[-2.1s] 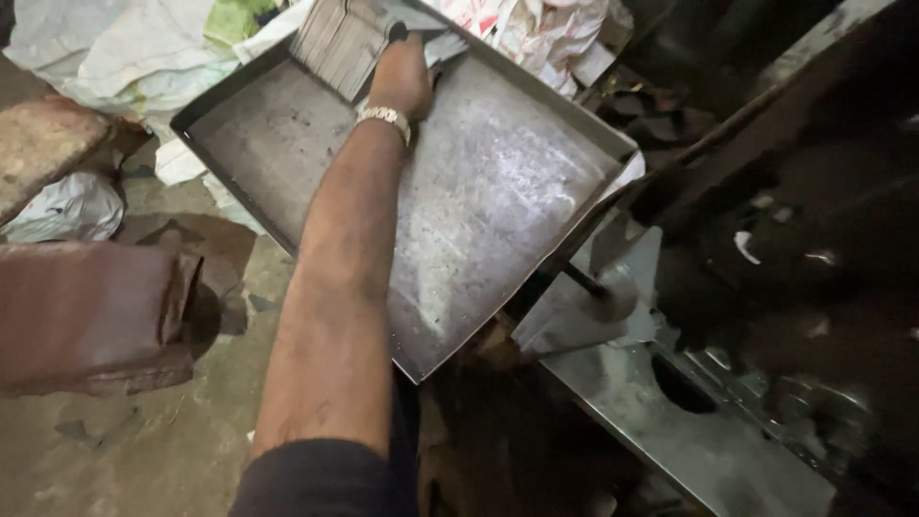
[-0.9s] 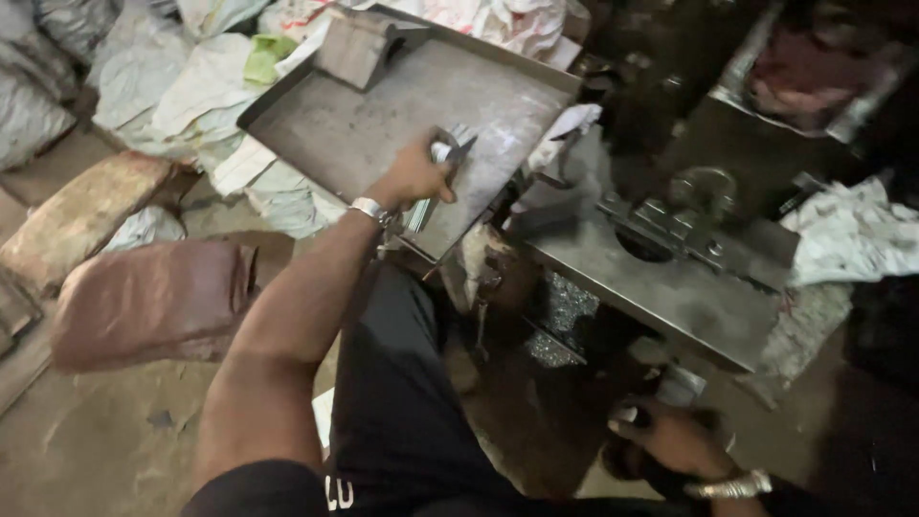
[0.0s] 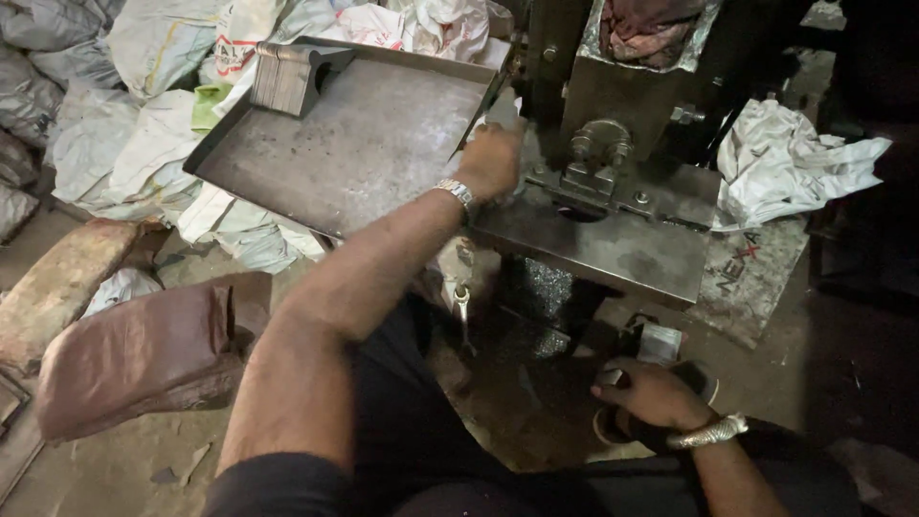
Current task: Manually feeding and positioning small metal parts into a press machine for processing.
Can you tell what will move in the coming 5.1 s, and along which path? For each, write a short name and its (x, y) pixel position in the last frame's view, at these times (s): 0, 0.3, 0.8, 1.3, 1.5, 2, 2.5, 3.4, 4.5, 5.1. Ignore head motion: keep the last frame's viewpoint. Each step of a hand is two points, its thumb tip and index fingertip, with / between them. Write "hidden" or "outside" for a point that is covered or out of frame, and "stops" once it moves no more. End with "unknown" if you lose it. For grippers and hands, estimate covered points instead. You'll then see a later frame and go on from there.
stack of flat metal blanks: (504, 126) (506, 144) (503, 154) (503, 151) (503, 159) stops
V-shaped metal plate: hidden hidden hidden hidden hidden (578, 233) (549, 221) (582, 218) (583, 259) (595, 259)
left hand: (507, 188)/(522, 124) (481, 186)/(487, 143) (497, 172)/(489, 148) (485, 163)/(493, 137) (504, 153)/(519, 134) (570, 275)/(587, 255) (548, 280)/(568, 257) (571, 275)/(577, 253) (493, 182)/(499, 156) (521, 269)/(551, 243)
right hand: (597, 388)/(606, 371) (596, 390)/(607, 371) (603, 399)/(611, 379) (610, 407)/(618, 392) (615, 409)/(624, 403) (601, 402)/(625, 406) (584, 361)/(594, 342) (589, 277)/(579, 237) (598, 225)/(583, 243) (606, 230)/(598, 249)

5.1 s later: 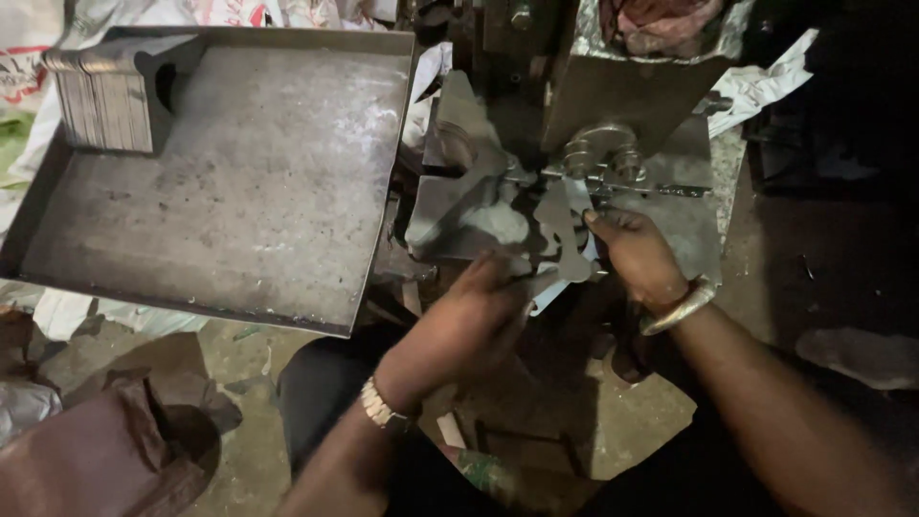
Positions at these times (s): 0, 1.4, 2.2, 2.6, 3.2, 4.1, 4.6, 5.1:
V-shaped metal plate: (564, 244) (579, 215) (571, 238) (564, 244) (568, 244) hidden hidden hidden
V-shaped metal plate: hidden hidden hidden (449, 144) (545, 236) (565, 218) (557, 211) (581, 253)
left hand: (523, 314)/(555, 272) (564, 290)/(574, 249) (436, 202)/(434, 165) (421, 209)/(427, 173) (504, 302)/(513, 280) (549, 285)/(562, 249) (554, 294)/(560, 260) (440, 196)/(437, 174)
right hand: (592, 210)/(586, 233) (610, 268)/(592, 224) (572, 207)/(568, 226) (569, 210)/(565, 227) (575, 215)/(572, 237) (681, 178)/(704, 171) (578, 272)/(563, 233) (588, 228)/(580, 242)

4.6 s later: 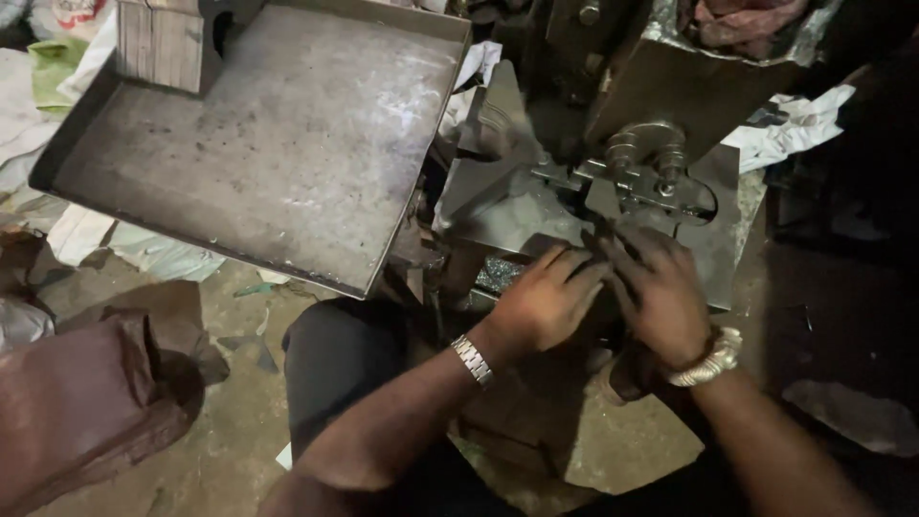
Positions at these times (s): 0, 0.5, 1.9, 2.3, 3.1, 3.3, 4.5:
V-shaped metal plate: (605, 218) (616, 265) (611, 249) (611, 250) (611, 249) (612, 249) hidden
left hand: (588, 298)/(601, 266) (496, 183)/(497, 161) (494, 187)/(501, 149) (493, 187)/(496, 149) (512, 192)/(508, 157) (509, 197)/(507, 158) (503, 191)/(499, 167)
right hand: (614, 282)/(606, 240) (628, 241)/(617, 254) (626, 221)/(610, 249) (627, 221)/(611, 249) (623, 223)/(611, 245) (623, 222)/(612, 242) (798, 201)/(802, 195)

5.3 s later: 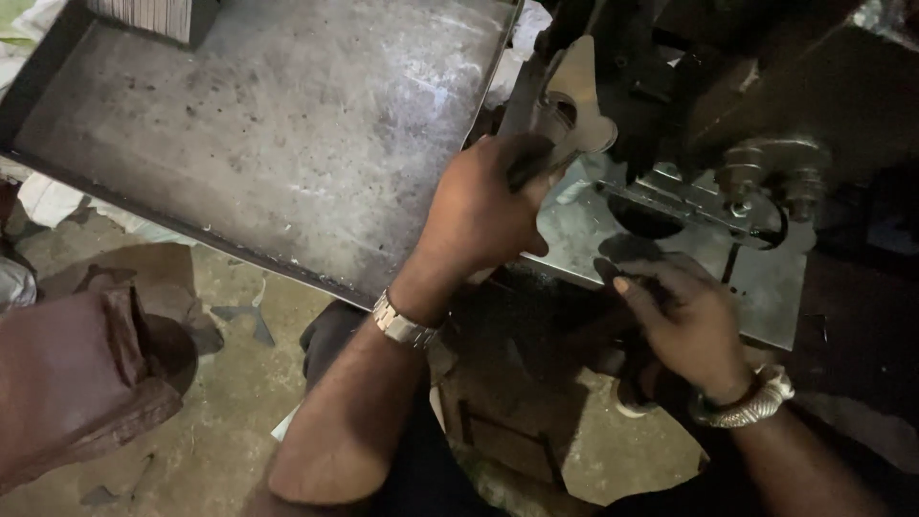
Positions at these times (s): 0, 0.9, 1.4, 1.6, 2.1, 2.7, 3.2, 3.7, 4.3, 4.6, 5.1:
small bunch of V-shaped metal plates: (582, 126) (592, 133) (591, 126) (564, 126) (584, 396) (636, 335) (673, 289) (625, 290) (555, 221) (565, 124) (567, 129)
left hand: (562, 180)/(541, 141) (566, 187)/(560, 162) (570, 186)/(559, 149) (554, 170)/(546, 139) (521, 431)/(557, 379) (611, 380)/(598, 297) (631, 358)/(628, 309) (602, 353)/(603, 316) (559, 268)/(574, 216) (551, 181)/(552, 143) (520, 202)/(530, 132)
right hand: (620, 287)/(624, 263) (625, 240)/(621, 167) (622, 239)/(620, 155) (614, 246)/(617, 164) (604, 414)/(609, 358) (639, 339)/(631, 335) (673, 306)/(661, 309) (646, 299)/(629, 294) (669, 315)/(663, 292) (663, 331)/(672, 291) (658, 333)/(666, 297)

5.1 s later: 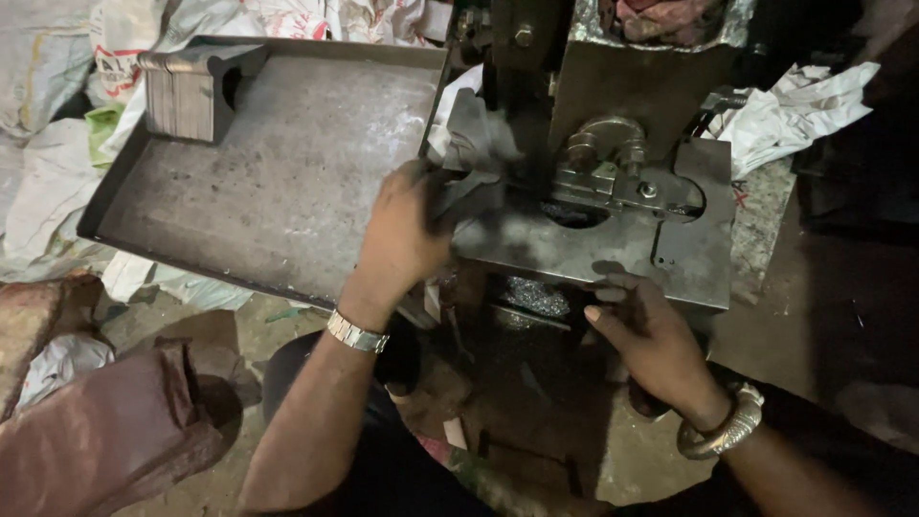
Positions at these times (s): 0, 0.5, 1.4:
V-shaped metal plate: hidden (544, 213) (597, 245)
left hand: (452, 219)/(448, 168) (513, 268)/(522, 238) (574, 310)/(590, 278)
right hand: (590, 310)/(601, 283) (603, 315)/(617, 289) (633, 267)/(639, 255)

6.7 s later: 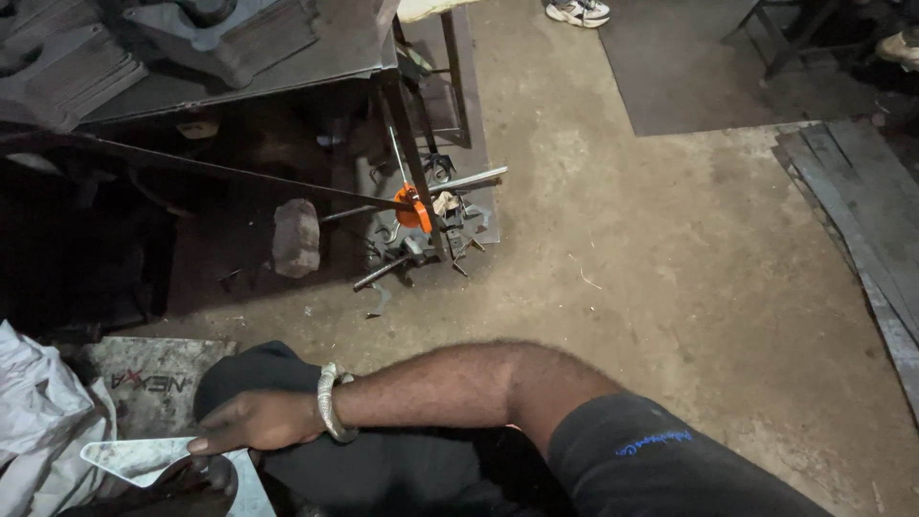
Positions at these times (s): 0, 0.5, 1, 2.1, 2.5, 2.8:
V-shaped metal plate: (194, 460) (189, 456) (189, 443) outside outside outside
right hand: (195, 448)/(206, 463) (192, 449)/(198, 460) (194, 435)/(211, 452) outside outside outside

